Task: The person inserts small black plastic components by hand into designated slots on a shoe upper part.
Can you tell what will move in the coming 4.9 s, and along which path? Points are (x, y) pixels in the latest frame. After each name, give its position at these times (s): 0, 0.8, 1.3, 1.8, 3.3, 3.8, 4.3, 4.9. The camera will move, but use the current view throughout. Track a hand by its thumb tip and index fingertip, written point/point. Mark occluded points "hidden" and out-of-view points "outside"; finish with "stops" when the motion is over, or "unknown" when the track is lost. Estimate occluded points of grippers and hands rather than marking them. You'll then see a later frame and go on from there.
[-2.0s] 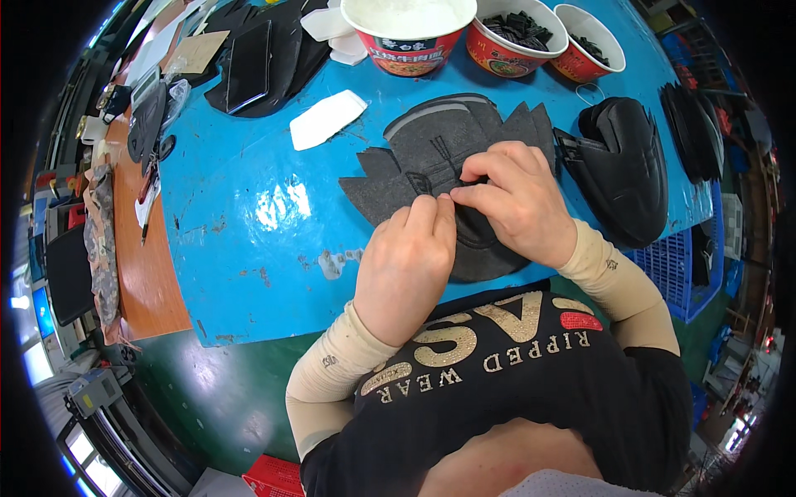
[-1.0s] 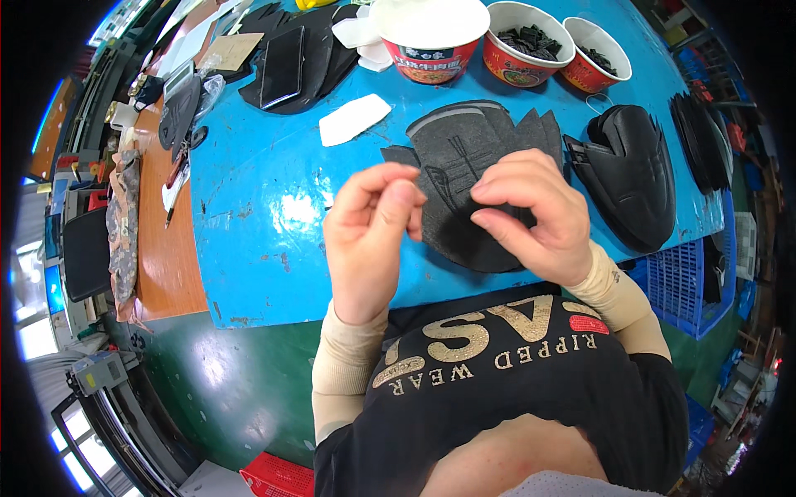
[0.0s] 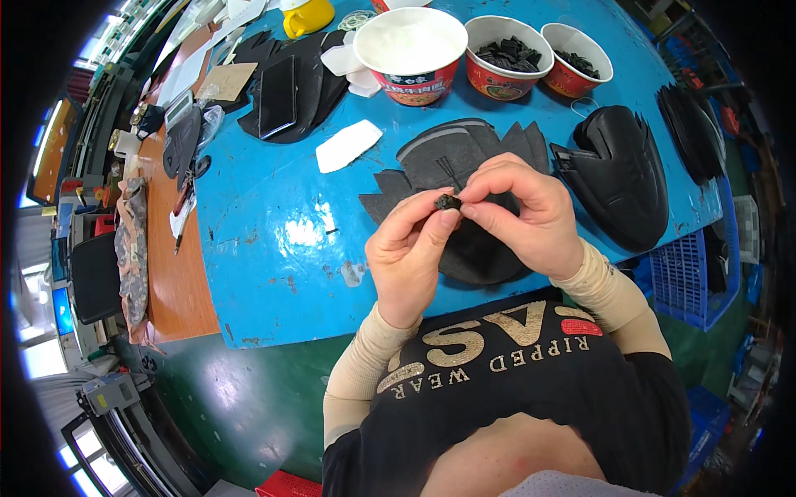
bunch of small black plastic strips: (448, 203) (460, 236) (428, 237) hidden (479, 264) (444, 247) hidden hidden
left hand: (446, 216)/(442, 188) (462, 244)/(462, 224) (425, 243)/(429, 224) (444, 246)/(458, 221) (481, 274)/(482, 253) (439, 251)/(441, 241) (442, 242)/(450, 218) (441, 235)/(448, 204)
right hand: (469, 213)/(466, 195) (479, 230)/(486, 216) (502, 186)/(521, 172) (491, 184)/(501, 172) (495, 262)/(497, 240) (483, 196)/(485, 191) (471, 200)/(466, 195) (487, 205)/(468, 193)

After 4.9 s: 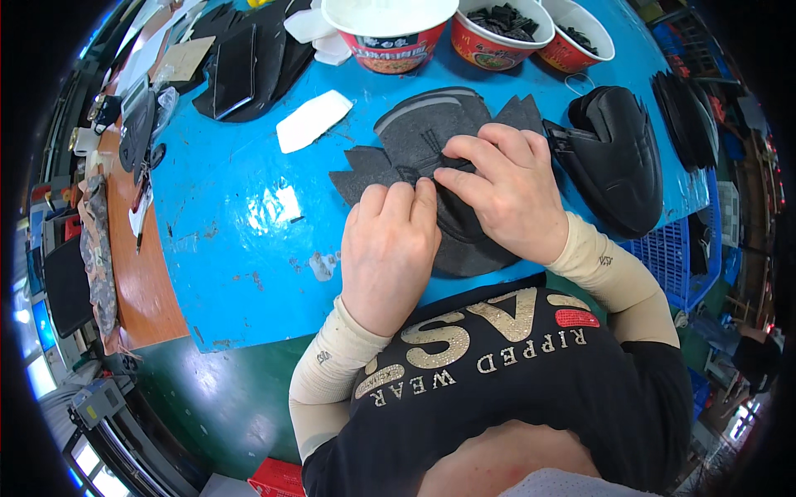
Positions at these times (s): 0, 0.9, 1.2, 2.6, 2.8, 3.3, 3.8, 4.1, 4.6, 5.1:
bunch of small black plastic strips: hidden hidden hidden hidden hidden hidden hidden hidden (465, 271) (454, 252)
left hand: (418, 218)/(426, 184) (437, 224)/(452, 185) (441, 227)/(456, 185) (448, 233)/(462, 184) (448, 230)/(461, 184) (450, 224)/(461, 182) (451, 216)/(460, 170) (445, 216)/(455, 173) (470, 279)/(468, 257) (470, 272)/(458, 239)
right hand: (470, 185)/(450, 171) (471, 159)/(483, 155) (481, 167)/(485, 159) (488, 164)/(492, 154) (486, 160)/(491, 149) (479, 163)/(486, 151) (500, 161)/(489, 145) (503, 168)/(487, 154) (471, 263)/(468, 250) (469, 260)/(471, 249)

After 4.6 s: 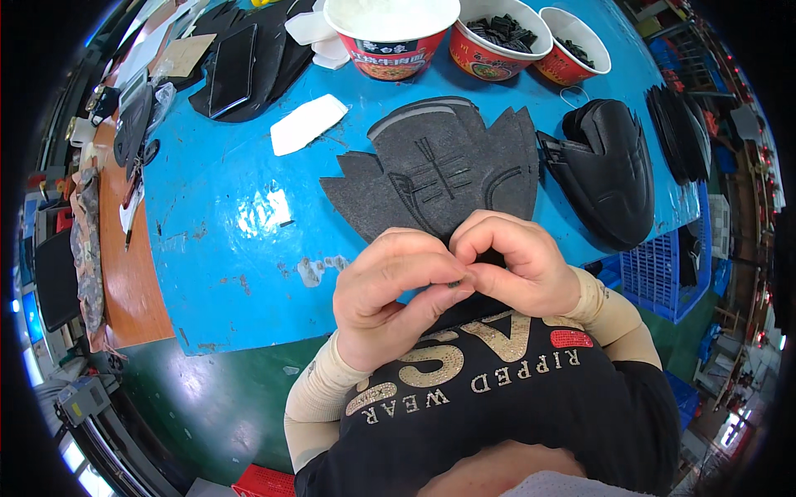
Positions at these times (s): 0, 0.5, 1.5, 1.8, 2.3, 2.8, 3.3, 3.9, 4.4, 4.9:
bunch of small black plastic strips: (455, 282) (445, 263) hidden hidden (446, 238) (456, 269) hidden hidden hidden (360, 252)
left hand: (460, 291)/(459, 269) (461, 283)/(449, 250) (429, 212)/(443, 179) (441, 207)/(441, 195) (448, 249)/(449, 218) (456, 280)/(457, 252) (396, 232)/(397, 221) (407, 221)/(418, 182) (400, 218)/(410, 182) (376, 254)/(366, 236)
right hand: (461, 275)/(459, 261) (459, 271)/(462, 261) (476, 165)/(477, 164) (479, 178)/(473, 168) (473, 232)/(467, 219) (461, 269)/(457, 265) (448, 172)/(450, 164) (464, 173)/(454, 161) (466, 187)/(443, 165) (492, 181)/(518, 147)

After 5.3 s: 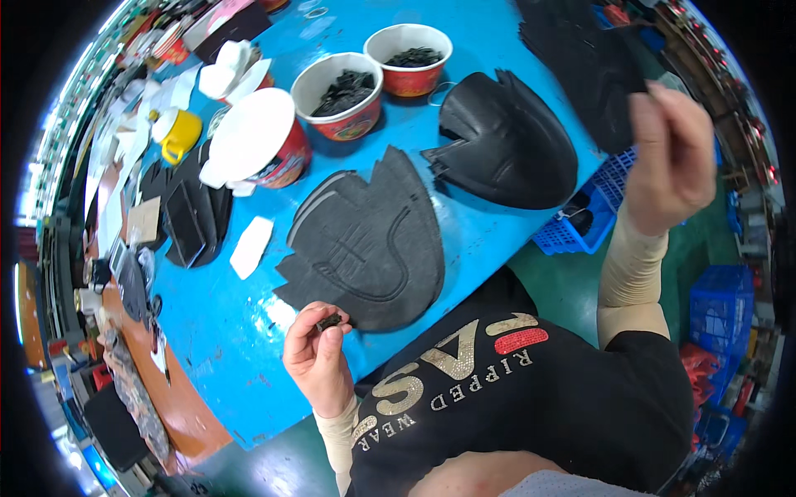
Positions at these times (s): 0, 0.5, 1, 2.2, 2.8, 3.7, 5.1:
dark grey shoe upper: (591, 68) (509, 145) stops
bunch of small black plastic strips: (330, 322) (376, 266) (377, 316) hidden (375, 290) (386, 306) hidden
left hand: (335, 327)/(318, 305) (383, 280)/(373, 260) (391, 320)/(376, 310) (376, 266)/(371, 237) (382, 299)/(366, 286) (393, 319)/(377, 302) (363, 295)/(356, 266)
right hand: (620, 97)/(632, 81) (424, 237)/(419, 224) (393, 308)/(395, 302) (393, 226)/(383, 219) (390, 293)/(387, 283) (397, 309)/(399, 302) (394, 260)/(383, 255)

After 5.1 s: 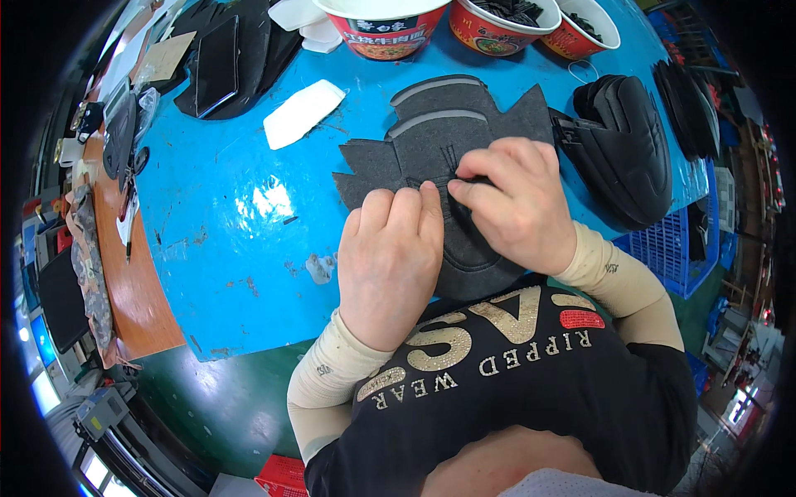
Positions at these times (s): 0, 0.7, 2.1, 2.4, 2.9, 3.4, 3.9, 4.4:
dark grey shoe upper: (446, 194) (459, 191) (625, 156) stops
bunch of small black plastic strips: hidden (363, 237) hidden hidden hidden (462, 235) hidden hidden
left hand: (421, 223)/(428, 187) (369, 239)/(358, 223) (434, 219)/(447, 198) (441, 207)/(455, 180) (464, 191)/(471, 157) (459, 250)/(458, 235) (452, 258)/(463, 249) (412, 220)/(419, 204)
right hand: (473, 199)/(467, 189) (523, 161)/(548, 116) (497, 159)/(505, 151) (491, 155)/(495, 145) (505, 165)/(498, 155) (473, 249)/(476, 235) (490, 254)/(494, 247) (464, 173)/(462, 162)

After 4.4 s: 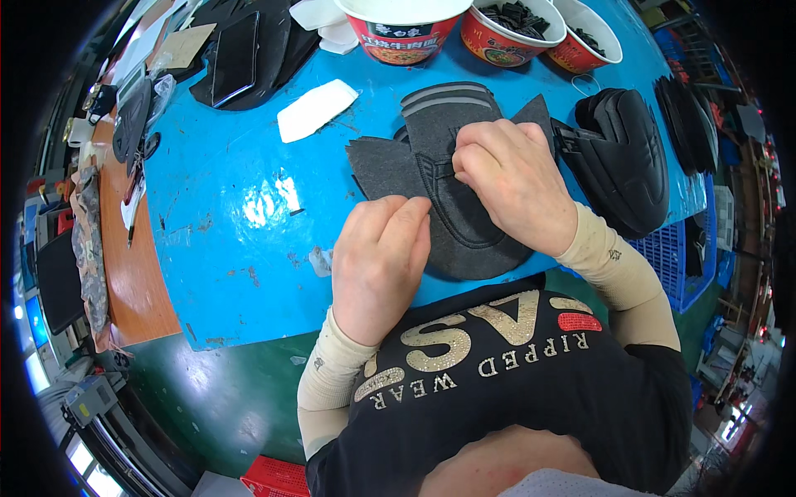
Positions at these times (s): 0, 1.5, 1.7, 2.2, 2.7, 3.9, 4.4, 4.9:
left hand: (416, 219)/(424, 202) (452, 203)/(464, 170) (452, 204)/(461, 168) (451, 201)/(463, 166) (353, 195)/(349, 174) (347, 214)/(351, 194) (455, 186)/(465, 159) (462, 186)/(470, 161)
right hand: (469, 176)/(468, 165) (490, 164)/(508, 163) (497, 165)/(505, 158) (507, 186)/(496, 172) (519, 174)/(501, 159) (503, 163)/(483, 155) (503, 165)/(485, 153) (509, 169)/(501, 155)

